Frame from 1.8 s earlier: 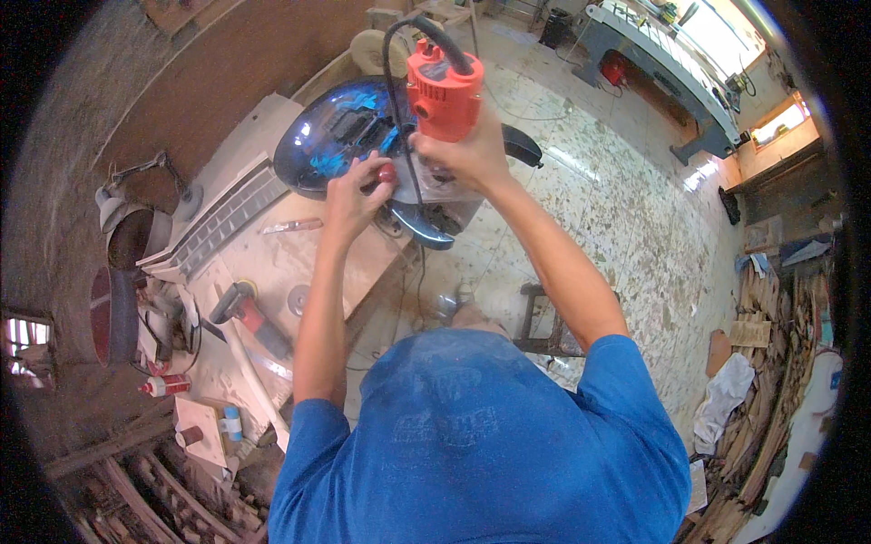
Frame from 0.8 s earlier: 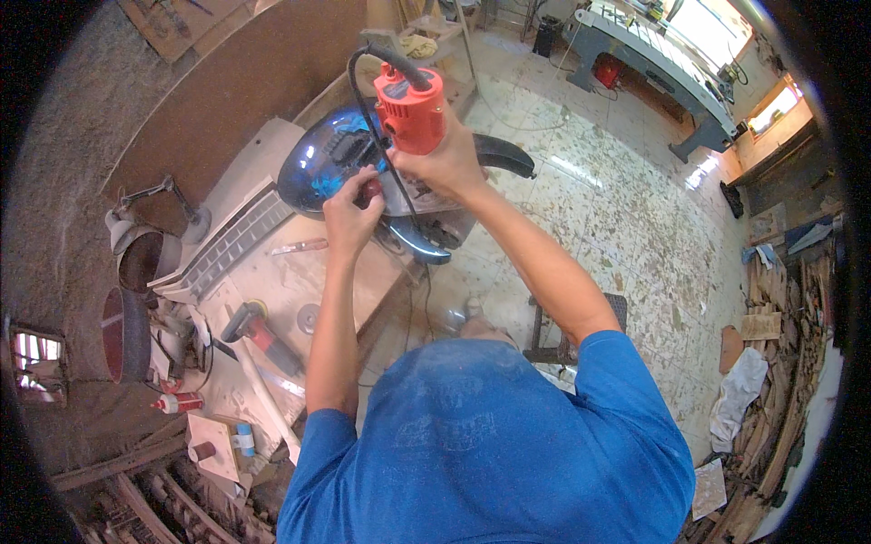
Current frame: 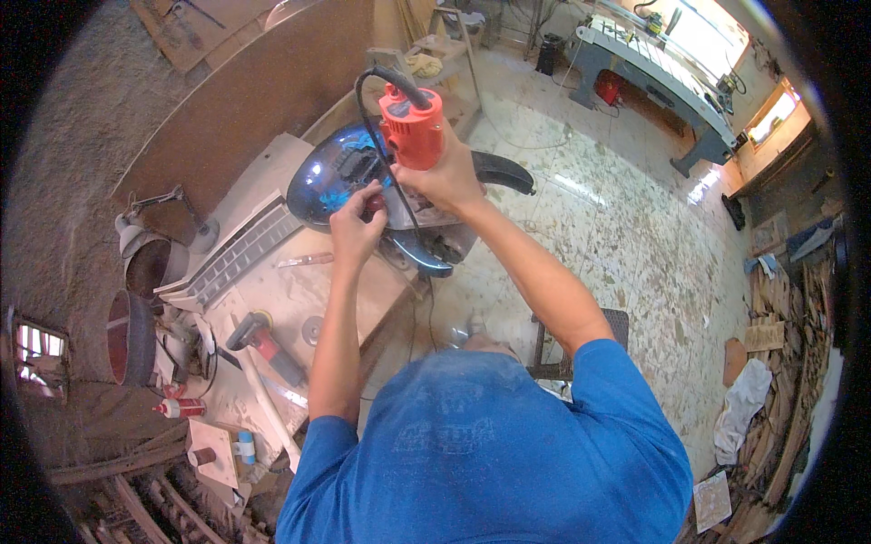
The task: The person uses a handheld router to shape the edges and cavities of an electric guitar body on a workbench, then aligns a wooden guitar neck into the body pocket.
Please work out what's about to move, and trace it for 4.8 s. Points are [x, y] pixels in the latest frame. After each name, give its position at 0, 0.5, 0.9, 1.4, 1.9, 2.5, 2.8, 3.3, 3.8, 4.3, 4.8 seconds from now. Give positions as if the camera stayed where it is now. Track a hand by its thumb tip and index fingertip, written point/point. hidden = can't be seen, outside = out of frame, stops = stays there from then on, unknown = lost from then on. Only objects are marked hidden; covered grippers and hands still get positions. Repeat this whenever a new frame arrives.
orange handheld router with clear base: [416, 150] [423, 119] [427, 102] [590, 170] [617, 267] [467, 331] [356, 320] [321, 286] [323, 283] [316, 288] [316, 288]
wooden guitar neck with blue vine inlay: [267, 401] [267, 401] [267, 401] [267, 401] [267, 401] [267, 401] [267, 401] [276, 400] [284, 421] [229, 442] [615, 175]
left hand: [380, 207]/[376, 185] [370, 192]/[374, 152] [336, 151]/[305, 111] [507, 162]/[510, 140] [582, 300]/[583, 283] [376, 379]/[384, 381] [322, 429]/[322, 431] [317, 444]/[298, 447] [346, 475]/[338, 479] [377, 437]/[362, 438] [528, 289]/[517, 268]
right hand: [393, 170]/[416, 126] [401, 148]/[414, 78] [446, 130]/[430, 66] [595, 182]/[602, 133] [621, 292]/[609, 254] [479, 343]/[459, 319] [366, 338]/[356, 314] [324, 300]/[328, 295] [331, 296]/[338, 283] [327, 472]/[274, 408] [635, 172]/[592, 145]

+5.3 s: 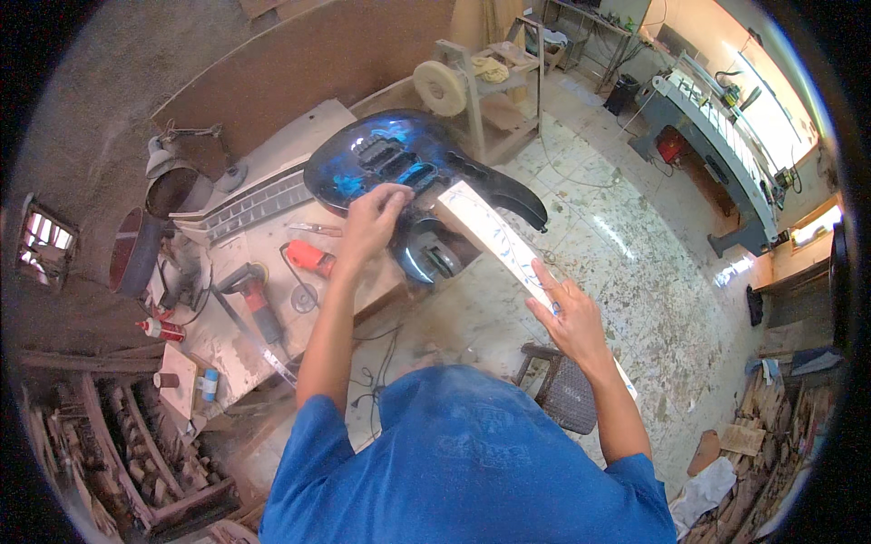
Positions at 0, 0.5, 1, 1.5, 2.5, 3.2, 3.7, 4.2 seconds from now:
wooden guitar neck with blue vine inlay: [528, 272] [521, 272] [525, 274] [521, 275] [513, 261] [517, 252] stops
left hand: [398, 194]/[405, 192] [439, 192]/[439, 191] [443, 201]/[439, 198] [445, 198]/[434, 199] [430, 207]/[425, 211] stops
right hand: [529, 304]/[536, 261] [525, 310]/[530, 264] [522, 314]/[525, 267] [516, 327]/[516, 274] [519, 341]/[514, 281] stops

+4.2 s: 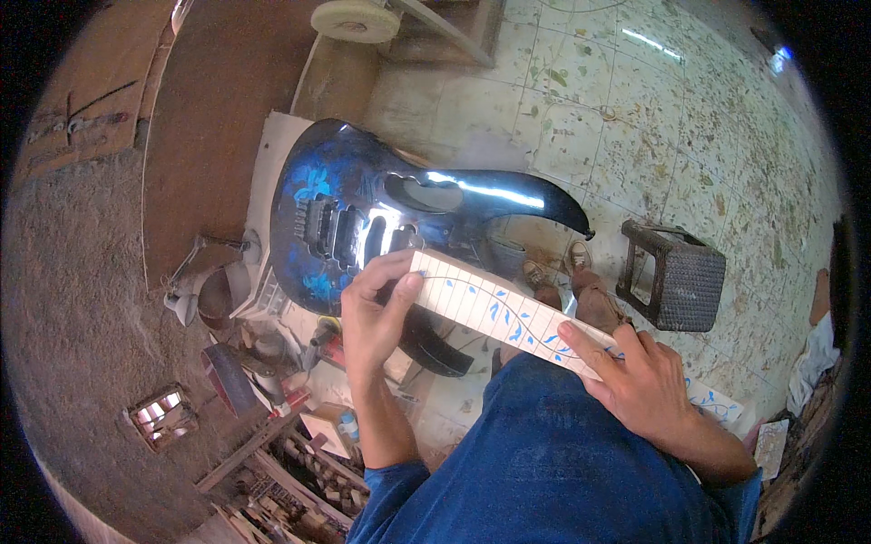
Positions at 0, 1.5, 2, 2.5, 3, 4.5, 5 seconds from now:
wooden guitar neck with blue vine inlay: [550, 333] [578, 301] [578, 301] [574, 299] [579, 301] [574, 314] [577, 297]
left hand: [419, 274]/[418, 261] [430, 238]/[435, 223] [429, 246]/[432, 226] [428, 248]/[431, 232] [426, 250]/[428, 232] [429, 258]/[427, 240] [431, 247]/[429, 228]
right hand: [590, 383]/[566, 330] [602, 343]/[591, 294] [604, 343]/[586, 294] [603, 334]/[584, 290] [601, 335]/[582, 293] [597, 352]/[584, 299] [603, 338]/[591, 284]

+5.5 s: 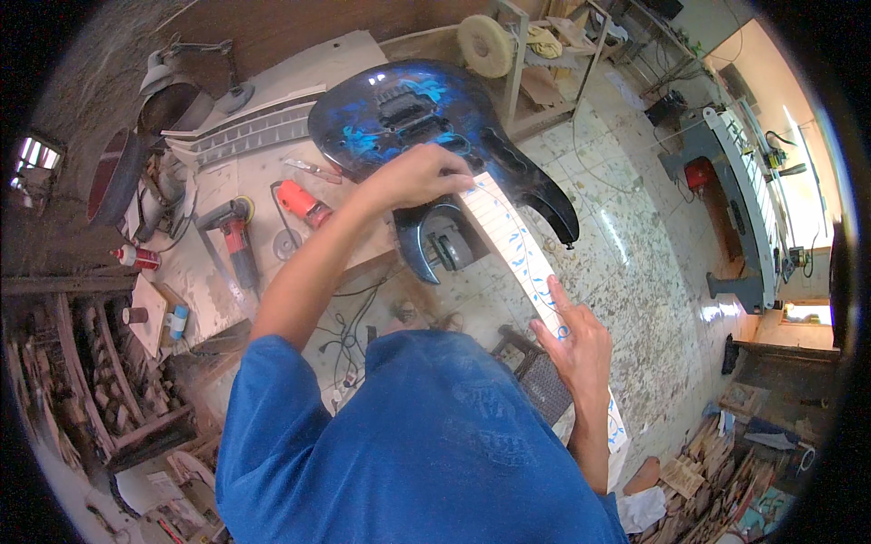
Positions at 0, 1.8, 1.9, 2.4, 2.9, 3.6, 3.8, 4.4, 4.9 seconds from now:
wooden guitar neck with blue vine inlay: [540, 284] [545, 284] [545, 286] [540, 295] [519, 303] [506, 307] [488, 316] [526, 339] [515, 385]
left hand: [470, 186]/[467, 182] [467, 186]/[464, 178] [467, 187]/[463, 178] [457, 188]/[454, 181] [443, 193]/[439, 187] [439, 188]/[437, 183] [415, 183]/[415, 175] [513, 253]/[486, 211] [532, 266]/[531, 245]
right hand: [535, 327]/[554, 277] [537, 329]/[556, 275] [536, 329]/[555, 276] [529, 333]/[548, 278] [526, 349]/[548, 292] [514, 346]/[537, 296] [508, 357]/[531, 313] [525, 376]/[547, 333] [505, 413]/[533, 374]

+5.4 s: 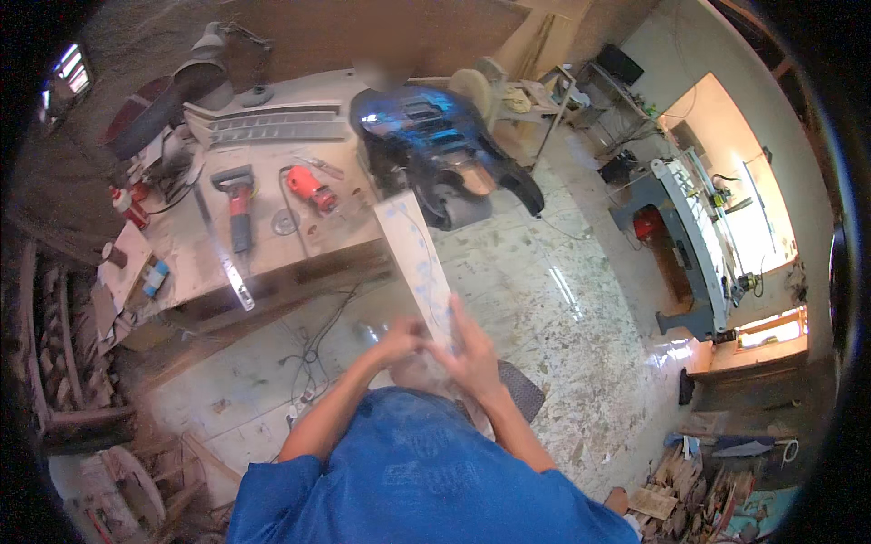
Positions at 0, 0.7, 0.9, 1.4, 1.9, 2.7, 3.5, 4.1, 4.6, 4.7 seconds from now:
orange handheld router with clear base: [314, 190] [314, 190] [310, 190] [315, 217] [403, 285] [562, 137] [496, 113] [492, 124] stops
wooden guitar neck with blue vine inlay: [435, 306] [224, 218] [241, 240] [265, 257] [280, 239] [320, 252] stops
left hand: [437, 341]/[443, 324] [263, 275]/[254, 268] [266, 306]/[261, 299] [282, 303]/[269, 298] [292, 276]/[265, 265] [437, 250]/[444, 259] [427, 185]/[402, 143] [468, 134]/[447, 102] [494, 67]/[486, 64] [496, 66]/[488, 63]
right hand: [430, 347]/[457, 294] [309, 196]/[317, 188] [306, 196]/[320, 189] [306, 226]/[323, 225] [394, 306]/[399, 269] [539, 154]/[555, 107] [481, 124]/[492, 90] [472, 133]/[486, 102] [465, 135]/[477, 98] [464, 134]/[474, 99]

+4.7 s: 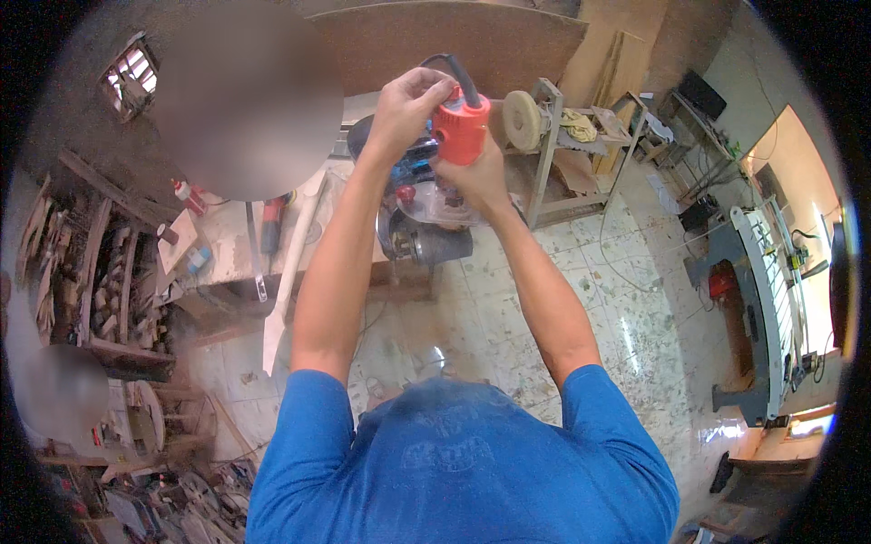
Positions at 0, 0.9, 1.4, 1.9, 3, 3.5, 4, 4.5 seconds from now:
orange handheld router with clear base: [460, 147] [469, 148] [477, 160] [479, 166] [478, 162] [469, 150] [463, 139] [461, 139]
left hand: [452, 83]/[452, 81] [417, 206]/[415, 187] [422, 214]/[420, 194] [423, 217]/[423, 197] [421, 212]/[420, 191] [419, 198]/[412, 177] [416, 189]/[408, 169] [414, 190]/[408, 172]
right hand: [432, 162]/[455, 123] [442, 162]/[459, 136] [446, 171]/[466, 141] [449, 177]/[469, 143] [446, 171]/[468, 141] [440, 160]/[462, 133] [435, 150]/[457, 121] [435, 151]/[458, 119]

